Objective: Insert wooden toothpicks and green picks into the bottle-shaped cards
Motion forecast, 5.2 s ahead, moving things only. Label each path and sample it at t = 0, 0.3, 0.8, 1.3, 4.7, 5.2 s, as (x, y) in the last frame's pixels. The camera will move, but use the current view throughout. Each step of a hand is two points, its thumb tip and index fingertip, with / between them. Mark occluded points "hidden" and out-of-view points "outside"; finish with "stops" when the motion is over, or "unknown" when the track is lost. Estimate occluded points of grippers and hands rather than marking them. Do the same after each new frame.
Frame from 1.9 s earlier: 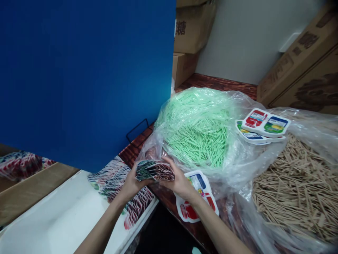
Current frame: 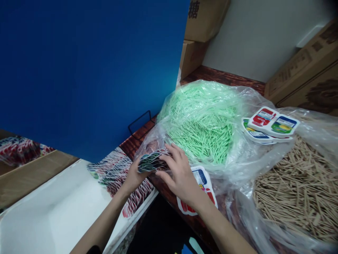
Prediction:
right hand: (159, 170)/(160, 160) (162, 173)/(160, 162) (162, 178)/(161, 171) (165, 170)/(164, 155) (248, 236)/(234, 230) (261, 236)/(247, 229)

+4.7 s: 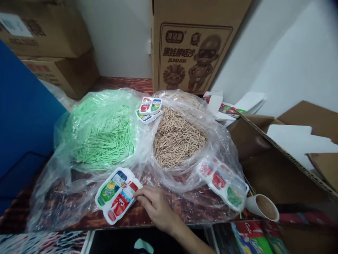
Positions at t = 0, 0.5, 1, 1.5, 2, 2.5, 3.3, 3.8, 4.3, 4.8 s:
right hand: (138, 197)/(132, 201) (146, 189)/(140, 192) (192, 170)/(183, 162) (196, 155)/(193, 156) (200, 176)/(188, 166) (203, 161)/(198, 162) (197, 150)/(187, 150) (188, 166)/(183, 168) (180, 158)/(176, 159) (184, 164)/(177, 165)

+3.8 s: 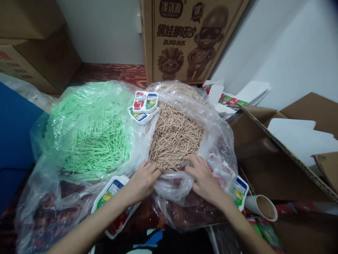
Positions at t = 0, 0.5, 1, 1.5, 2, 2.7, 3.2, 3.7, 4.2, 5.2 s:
clear plastic bag of wooden toothpicks: (176, 140) (176, 135) (175, 140) (175, 140) (173, 142) (171, 146) (172, 147) (170, 145) (165, 142) (164, 133)
left hand: (152, 180)/(161, 178) (150, 162)/(156, 164) (156, 192)/(162, 172) (157, 176)/(156, 180) (152, 183)/(155, 185) (155, 191)/(153, 193) (161, 222)/(165, 194) (160, 213)/(164, 192) (140, 191)/(144, 174) (101, 168)/(104, 158)
right hand: (189, 174)/(185, 177) (181, 166)/(176, 167) (185, 169)/(177, 171) (179, 183)/(175, 189) (178, 189)/(173, 192) (174, 198)/(170, 200) (177, 203)/(166, 195) (159, 183)/(151, 178) (154, 172)/(146, 173) (126, 150)/(124, 152)

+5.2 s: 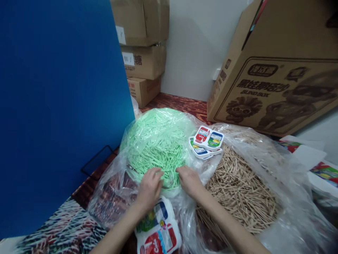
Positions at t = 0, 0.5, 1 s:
left hand: (161, 179)/(166, 172) (163, 157)/(168, 152) (144, 133)/(138, 124)
right hand: (180, 174)/(176, 173) (170, 137)/(170, 123) (162, 142)/(160, 136)

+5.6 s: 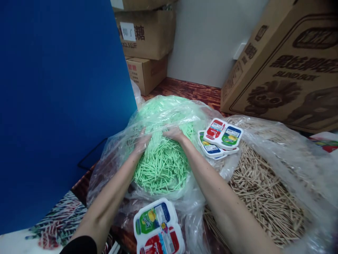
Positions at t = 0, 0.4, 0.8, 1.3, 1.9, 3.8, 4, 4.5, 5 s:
clear plastic bag of green picks: (163, 150) (163, 149) (162, 148) (162, 146) (160, 143) stops
left hand: (156, 131)/(151, 126) (154, 140)/(150, 133) (150, 142)/(144, 136) (165, 165)/(161, 149) (141, 206)/(146, 199) unknown

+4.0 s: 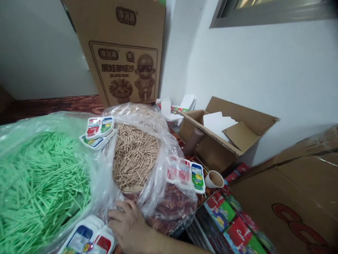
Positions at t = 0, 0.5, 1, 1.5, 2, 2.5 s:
flat stack of red and green bottle-shaped cards: (89, 240) (89, 240) (89, 240) outside outside outside
right hand: (112, 236)/(110, 229) (109, 234)/(110, 227) (116, 227)/(107, 229) (82, 235)/(75, 237) (95, 240)/(87, 240) (66, 251)/(64, 249)

